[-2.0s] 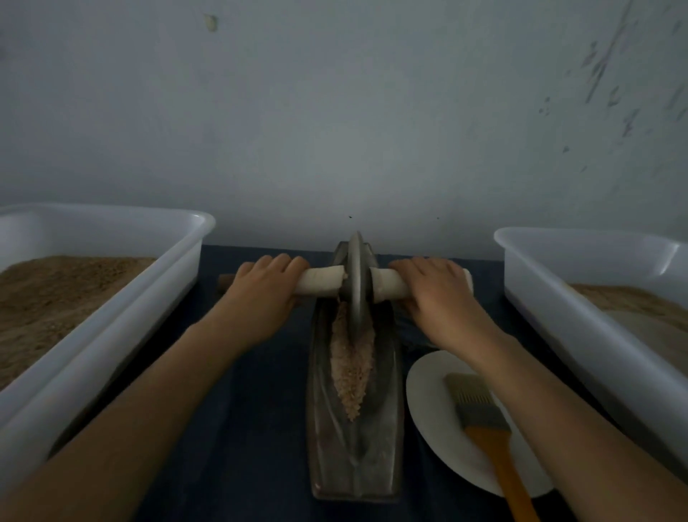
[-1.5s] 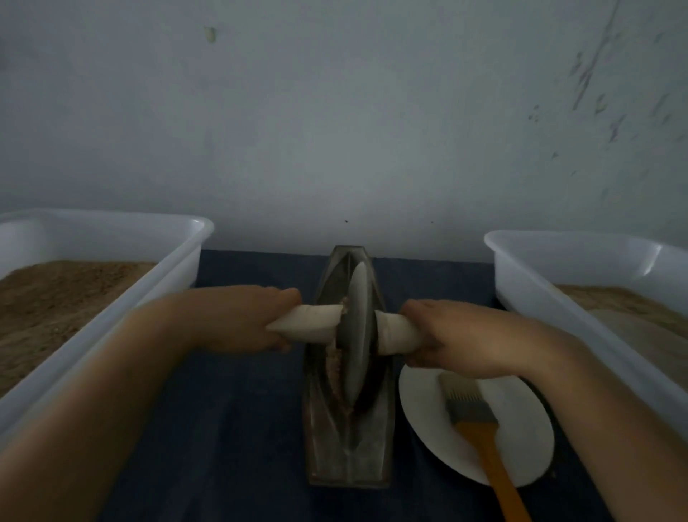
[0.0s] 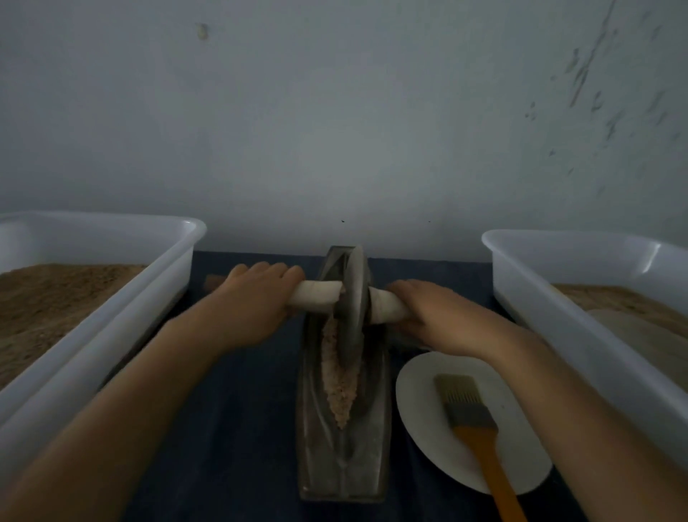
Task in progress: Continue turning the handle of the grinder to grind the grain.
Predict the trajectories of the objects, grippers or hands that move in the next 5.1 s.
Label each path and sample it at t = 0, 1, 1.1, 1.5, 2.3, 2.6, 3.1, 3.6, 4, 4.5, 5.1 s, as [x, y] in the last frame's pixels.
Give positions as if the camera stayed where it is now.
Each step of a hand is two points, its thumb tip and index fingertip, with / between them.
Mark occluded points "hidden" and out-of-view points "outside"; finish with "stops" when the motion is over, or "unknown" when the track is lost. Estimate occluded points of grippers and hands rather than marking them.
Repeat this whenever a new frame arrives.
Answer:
metal grinding wheel with wrapped wooden handle: [355, 301] [348, 321] [349, 304] [339, 290] [349, 293] [349, 296] [347, 324] [347, 292] [352, 340] [346, 283] [351, 337]
left hand: [302, 303]/[305, 280] [290, 337]/[294, 315] [296, 313]/[299, 289] [291, 304]/[295, 273] [294, 304]/[305, 272] [298, 303]/[303, 271] [282, 344]/[293, 326] [295, 305]/[302, 271] [280, 359]/[292, 337] [293, 296]/[300, 264] [279, 364]/[293, 339]
right hand: [386, 323]/[378, 298] [389, 347]/[392, 331] [387, 320]/[380, 299] [389, 301]/[372, 267] [385, 305]/[373, 270] [387, 304]/[380, 276] [390, 352]/[389, 330] [387, 300]/[378, 270] [399, 370]/[394, 345] [392, 299]/[375, 265] [397, 368]/[389, 339]

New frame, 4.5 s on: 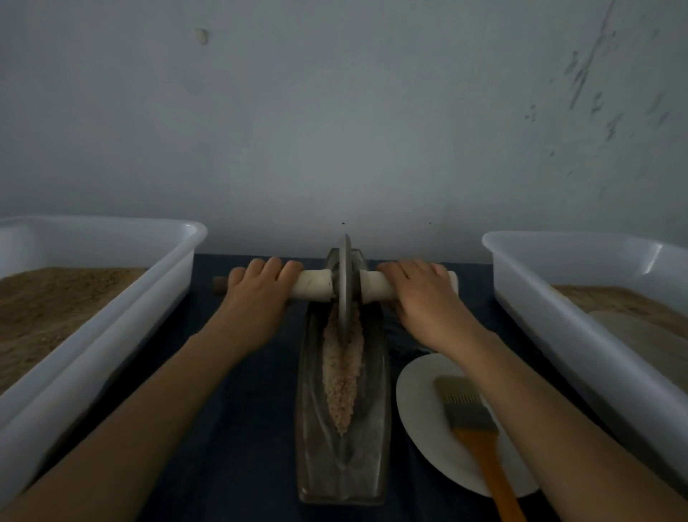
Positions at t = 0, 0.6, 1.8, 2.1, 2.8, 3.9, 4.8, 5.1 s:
metal grinding wheel with wrapped wooden handle: [346, 285] [351, 339] [350, 331] [353, 288] [351, 337] [353, 335] [349, 334] [350, 315]
left hand: [293, 298]/[300, 266] [280, 366]/[293, 341] [282, 353]/[296, 331] [289, 298]/[309, 262] [281, 358]/[298, 334] [285, 350]/[300, 334] [283, 354]/[297, 332] [288, 331]/[302, 308]
right hand: [392, 300]/[376, 266] [397, 370]/[389, 341] [395, 362]/[392, 338] [392, 302]/[380, 270] [395, 368]/[388, 342] [394, 366]/[394, 341] [393, 355]/[387, 331] [391, 333]/[387, 311]

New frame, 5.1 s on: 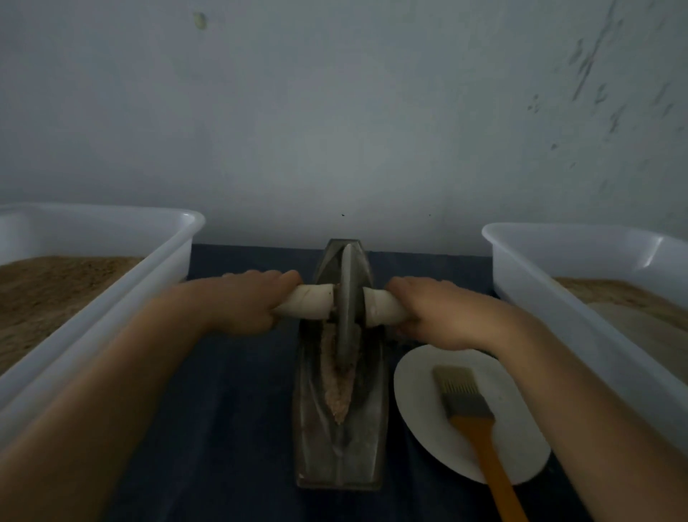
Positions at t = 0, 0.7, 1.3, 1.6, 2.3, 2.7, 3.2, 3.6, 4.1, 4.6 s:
metal grinding wheel with wrapped wooden handle: [348, 305] [345, 320] [349, 275] [344, 298] [349, 278] [343, 303] [342, 302] [344, 284] [340, 324] [351, 279]
left hand: [286, 320]/[300, 298] [282, 340]/[296, 314] [286, 288]/[307, 251] [286, 313]/[299, 282] [286, 289]/[305, 251] [286, 319]/[298, 289] [282, 320]/[296, 294] [289, 297]/[305, 258] [275, 349]/[295, 325] [286, 290]/[312, 247]
right hand: [389, 323]/[386, 302] [392, 336]/[386, 314] [394, 292]/[378, 261] [395, 306]/[380, 283] [397, 298]/[380, 265] [397, 311]/[381, 292] [393, 311]/[377, 288] [395, 301]/[374, 266] [393, 333]/[380, 314] [394, 302]/[376, 262]

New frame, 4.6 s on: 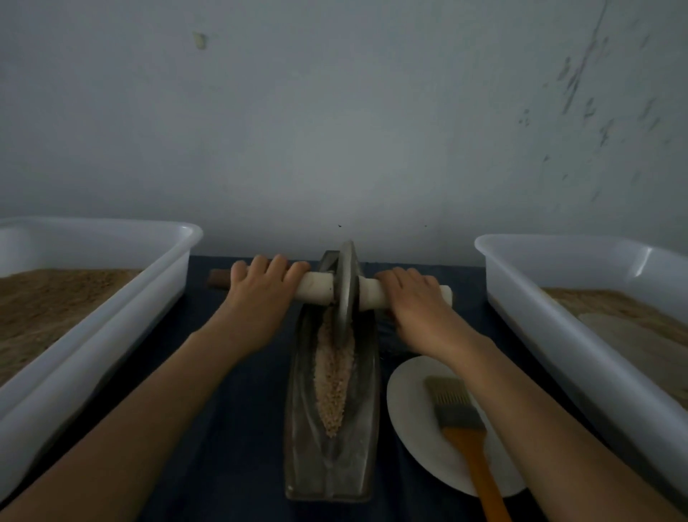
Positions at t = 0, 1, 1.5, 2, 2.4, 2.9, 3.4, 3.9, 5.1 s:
metal grinding wheel with wrapped wooden handle: [346, 291] [343, 289] [338, 339] [341, 292] [339, 317] [333, 320] [343, 299] [338, 335] [342, 312]
left hand: [282, 302]/[307, 260] [294, 300]/[303, 264] [277, 362]/[296, 335] [289, 302]/[303, 270] [288, 331]/[301, 298] [280, 344]/[295, 321] [292, 307]/[299, 274] [277, 364]/[288, 341] [284, 328]/[292, 300]
right hand: [388, 313]/[371, 274] [389, 314]/[371, 276] [388, 351]/[379, 331] [388, 309]/[371, 279] [389, 329]/[375, 307] [388, 326]/[375, 309] [391, 314]/[376, 289] [388, 351]/[378, 332] [390, 323]/[375, 302]

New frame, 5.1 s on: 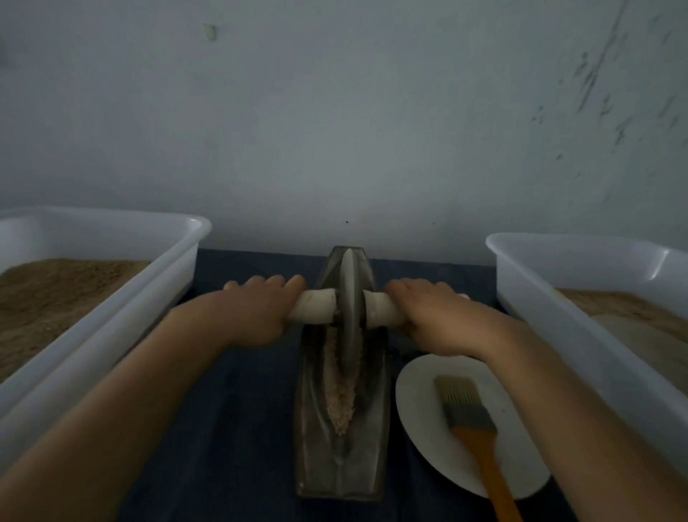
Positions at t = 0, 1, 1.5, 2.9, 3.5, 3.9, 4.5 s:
metal grinding wheel with wrapped wooden handle: [350, 308] [346, 318] [352, 294] [349, 318] [353, 286] [348, 318] [352, 293]
left hand: [292, 322]/[301, 294] [289, 339]/[298, 317] [301, 302]/[309, 269] [295, 332]/[307, 299] [303, 296]/[314, 260] [299, 337]/[306, 305] [302, 302]/[313, 266]
right hand: [399, 320]/[384, 298] [397, 328]/[385, 310] [397, 310]/[382, 283] [399, 333]/[388, 316] [399, 305]/[381, 272] [398, 330]/[385, 311] [400, 317]/[381, 281]

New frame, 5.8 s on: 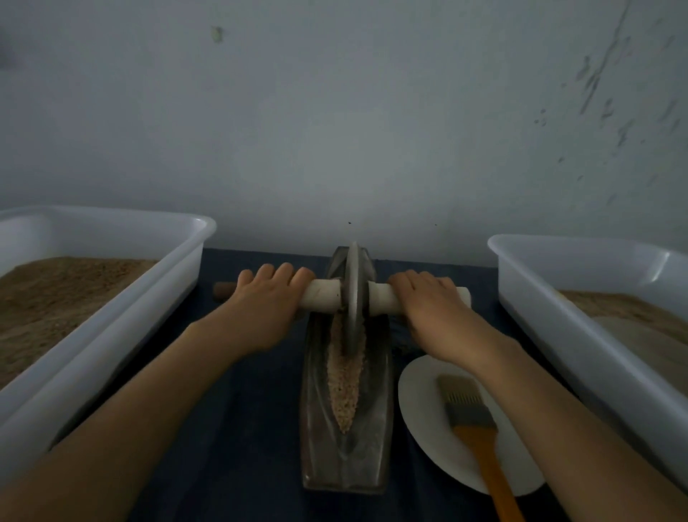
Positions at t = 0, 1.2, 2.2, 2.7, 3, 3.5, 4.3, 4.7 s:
metal grinding wheel with wrapped wooden handle: [354, 297] [354, 305] [354, 294] [352, 334] [354, 293] [353, 327] [359, 291] [353, 327]
left hand: [309, 306]/[315, 273] [307, 312]/[314, 281] [311, 301]/[318, 268] [295, 360]/[305, 337] [308, 304]/[311, 274] [297, 347]/[307, 320] [314, 296]/[320, 270] [302, 344]/[307, 320]
right hand: [403, 314]/[384, 283] [404, 319]/[388, 295] [393, 308]/[384, 281] [394, 358]/[403, 338] [392, 309]/[384, 282] [398, 341]/[397, 323] [394, 302]/[388, 280] [397, 346]/[401, 325]

